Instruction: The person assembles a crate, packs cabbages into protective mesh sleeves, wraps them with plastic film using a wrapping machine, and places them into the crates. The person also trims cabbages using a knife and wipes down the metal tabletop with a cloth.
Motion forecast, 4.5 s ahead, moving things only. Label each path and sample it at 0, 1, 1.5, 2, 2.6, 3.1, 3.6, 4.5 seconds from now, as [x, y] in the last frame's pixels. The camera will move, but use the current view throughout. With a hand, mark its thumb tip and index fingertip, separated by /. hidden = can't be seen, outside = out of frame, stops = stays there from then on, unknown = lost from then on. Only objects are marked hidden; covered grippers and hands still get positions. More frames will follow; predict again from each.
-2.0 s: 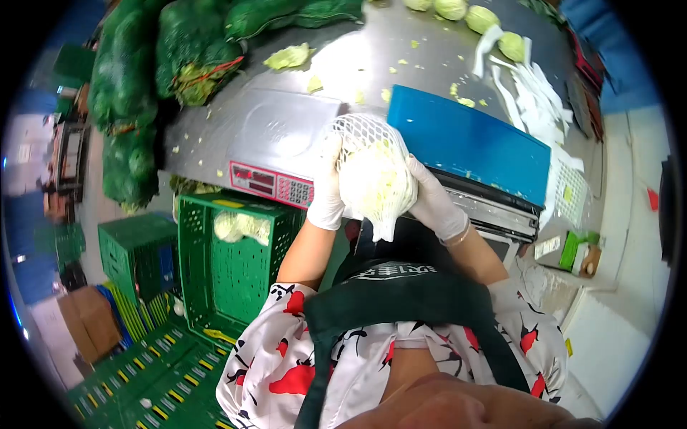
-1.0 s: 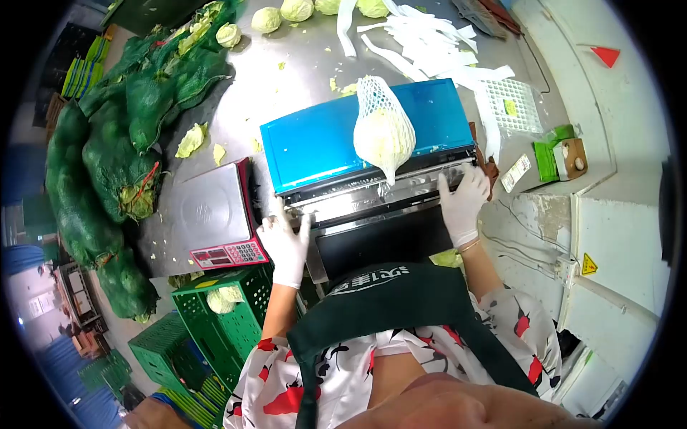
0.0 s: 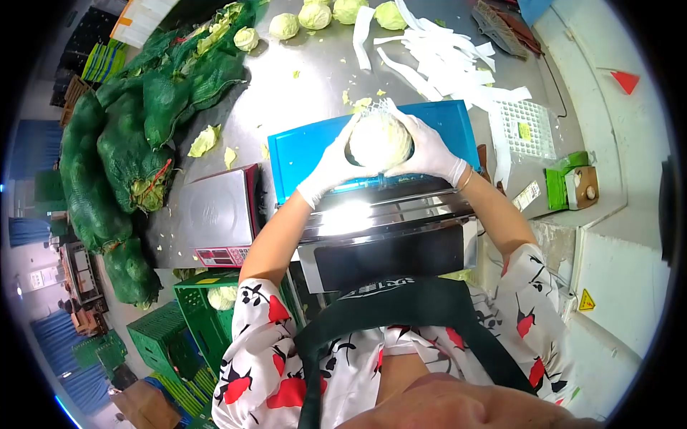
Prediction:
cabbage in white mesh sleeve: [380, 140] [378, 273] [390, 290] [360, 318] [218, 319] hidden hidden hidden
large pale green cabbage: [349, 10] [349, 10] [349, 10] [349, 10] [349, 10] [342, 9] [340, 28] [328, 80]
white foam mesh sleeve: [362, 36] [362, 36] [362, 36] [362, 36] [362, 36] [362, 36] [362, 36] [340, 66]
clear plastic wrapping film: [378, 184] [395, 273] [389, 291] [359, 319] [218, 319] hidden hidden hidden
left hand: [379, 175]/[359, 122] [337, 288]/[342, 276] [368, 306]/[366, 300] [344, 291]/[371, 273] [203, 324]/[210, 310] [193, 264]/[187, 261] [269, 80]/[260, 72] [338, 120]/[301, 60]
right hand: [390, 171]/[393, 110] [429, 274]/[427, 276] [373, 300]/[370, 293] [380, 267]/[374, 260] [399, 75]/[400, 73] [347, 9]/outside [353, 49]/[357, 28] [351, 36]/[354, 33]

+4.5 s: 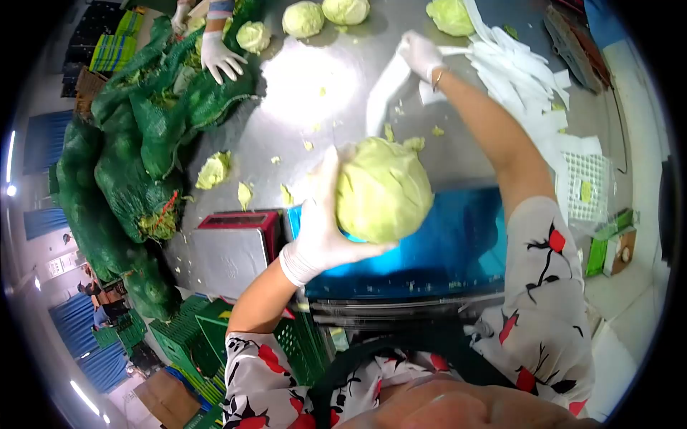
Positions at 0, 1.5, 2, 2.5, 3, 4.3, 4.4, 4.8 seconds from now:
large pale green cabbage: [381, 191] [398, 370] [398, 370] [391, 368] [427, 359] [433, 360] [434, 347] [412, 410]
white foam mesh sleeve: [384, 88] outside [389, 320] [395, 357] [426, 373] [430, 376] [431, 364] [411, 412]
clear plastic wrapping film: hidden hidden hidden hidden hidden [428, 327] [429, 317] [405, 374]
left hand: [389, 238]/[334, 144] [383, 404]/[407, 384] [331, 228]/[349, 217] [351, 267]/[394, 258] [331, 253]/[331, 216] [410, 325]/[397, 250] [426, 321]/[412, 233] [395, 393]/[411, 357]
right hand: [400, 43]/[404, 37] [486, 408]/[472, 394] [452, 227]/[443, 223] [464, 250]/[451, 228] [430, 325]/[474, 267] [459, 313]/[482, 246] [444, 313]/[466, 238] [440, 390]/[435, 370]

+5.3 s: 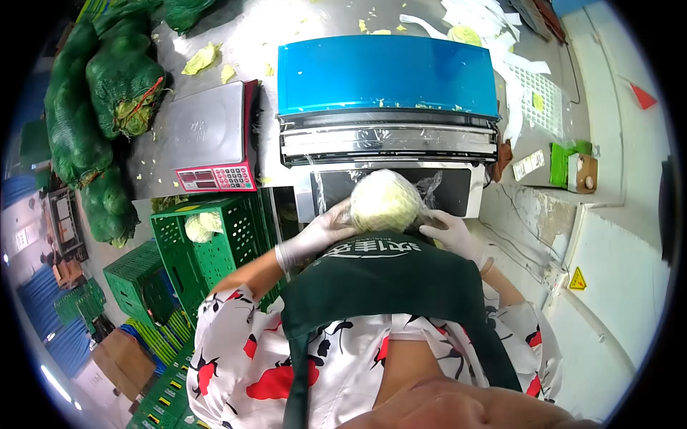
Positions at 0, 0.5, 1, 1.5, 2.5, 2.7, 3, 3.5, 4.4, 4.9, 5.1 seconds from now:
large pale green cabbage: [384, 202] [383, 223] [377, 238] [222, 240] hidden hidden hidden hidden [208, 288] stops
small pale green cabbage: [464, 36] [464, 36] [464, 36] [464, 36] [464, 32] [462, 31] [461, 33] [443, 26] stops
pale green cabbage: outside outside outside outside outside outside outside [253, 23] [203, 125] stops
white foam mesh sleeve: [384, 202] [382, 222] [370, 242] [217, 241] hidden hidden hidden hidden hidden hidden hidden
white foam mesh sleeve: [423, 25] [423, 25] [423, 25] [423, 25] [423, 25] [423, 25] [423, 25] [423, 25] outside [272, 210] [321, 142]
clear plastic wrapping film: [389, 196] [382, 222] [370, 242] [217, 241] hidden hidden hidden hidden hidden hidden hidden
left hand: [351, 220]/[359, 202] [358, 234]/[357, 234] [358, 176]/[363, 157] [196, 240]/[209, 222] outside outside outside [262, 6]/[254, 7] [206, 105]/[187, 96] [253, 126]/[255, 99] [239, 146]/[243, 125]
right hand: [426, 222]/[420, 217] [405, 231]/[405, 227] [369, 199]/[360, 183] [410, 111]/[404, 103] [460, 39]/[467, 27] [458, 38]/[467, 25] [456, 40]/[467, 22] [439, 22]/[441, 3] outside [248, 109]/[250, 106] [234, 138]/[232, 123]

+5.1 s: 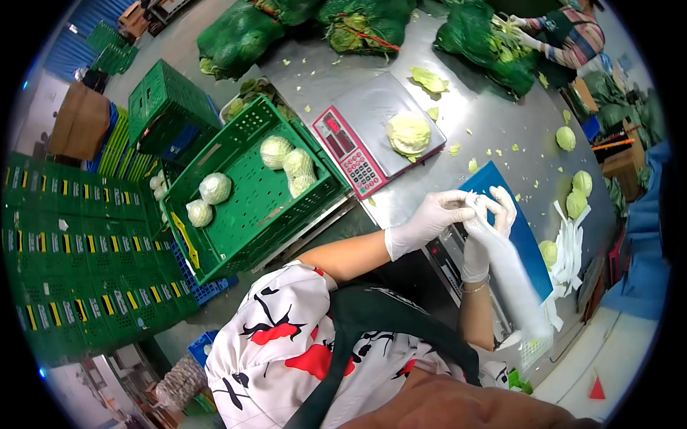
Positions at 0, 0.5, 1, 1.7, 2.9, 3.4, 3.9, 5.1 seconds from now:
pale green cabbage: [409, 133] [409, 133] [409, 133] [409, 133] [521, 257] [525, 259] [525, 259] [435, 306]
white foam mesh sleeve: [510, 273] [467, 252] [425, 244] [419, 162] [525, 249] [525, 259] [525, 259] [435, 306]
clear plastic wrapping film: hidden hidden hidden hidden hidden [475, 277] [525, 293] [434, 302]
left hand: [471, 212]/[480, 205] [444, 209]/[437, 206] [415, 183]/[418, 191] [391, 147]/[396, 147] [525, 216]/[537, 220] [449, 238]/[462, 212] [496, 271]/[514, 239] [408, 293]/[416, 290]
right hand: [473, 205]/[484, 199] [445, 204]/[446, 197] [456, 231]/[443, 224] [456, 157]/[453, 159] [520, 259]/[532, 256] [500, 314]/[514, 324] [526, 361]/[534, 346] [436, 336]/[435, 329]

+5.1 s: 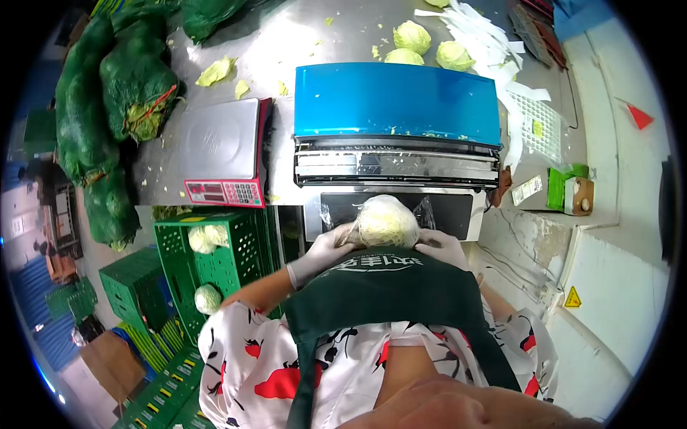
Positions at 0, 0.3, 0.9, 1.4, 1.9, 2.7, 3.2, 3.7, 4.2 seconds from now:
pale green cabbage: [386, 224] [387, 236] [398, 265] [367, 269] [288, 237] hidden hidden hidden [230, 320]
pale green cabbage: [404, 59] [404, 59] [404, 59] [404, 59] [404, 59] [404, 59] [401, 54] [228, 92] [222, 118]
white foam mesh sleeve: [386, 224] [387, 236] [399, 265] [367, 269] [288, 237] hidden hidden hidden [230, 320]
white foam mesh sleeve: hidden hidden hidden hidden [520, 130] [516, 106] [544, 61] [510, 118] [420, 161]
clear plastic wrapping film: [386, 220] [391, 237] [397, 266] [364, 270] [289, 237] hidden hidden hidden hidden
left hand: [354, 239]/[362, 227] [332, 228]/[340, 222] [380, 239]/[389, 219] [362, 230]/[378, 226] [266, 229]/[283, 215] [235, 90]/[226, 81] [414, 58]/[388, 38] [231, 84]/[215, 86] [261, 132]/[229, 111]
right hand: [420, 243]/[417, 236] [445, 231]/[441, 240] [379, 271]/[366, 261] [376, 219]/[371, 199] [315, 204]/[311, 156] [484, 86]/[489, 98] [535, 99]/[536, 96] [550, 85]/[544, 76] [340, 123]/[330, 122]

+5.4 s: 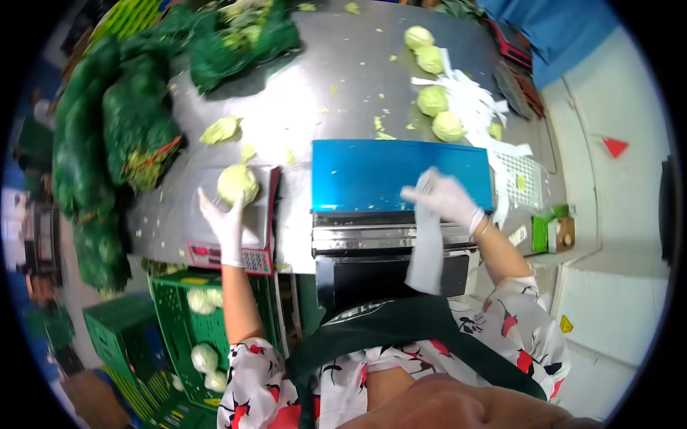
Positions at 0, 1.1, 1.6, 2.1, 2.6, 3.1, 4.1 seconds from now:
pale green cabbage: [237, 184] [371, 160] [401, 188] [398, 190] [398, 190] [398, 190] [405, 184]
pale green cabbage: [449, 127] [452, 153] [438, 180] stops
white foam mesh sleeve: [427, 241] [492, 175] [437, 233] [490, 278] [432, 271] [416, 222] [421, 179]
left hand: [242, 195]/[201, 189] [382, 179]/[351, 145] [408, 210]/[392, 166] [438, 239]/[436, 204] [423, 258]/[433, 255] [374, 218]/[372, 209] [394, 157]/[374, 121]
right hand: [409, 197]/[427, 188] [462, 141]/[445, 142] [450, 173]/[462, 170] [471, 217]/[462, 209] [478, 259]/[455, 265] [459, 210]/[463, 215] [469, 159]/[467, 134]

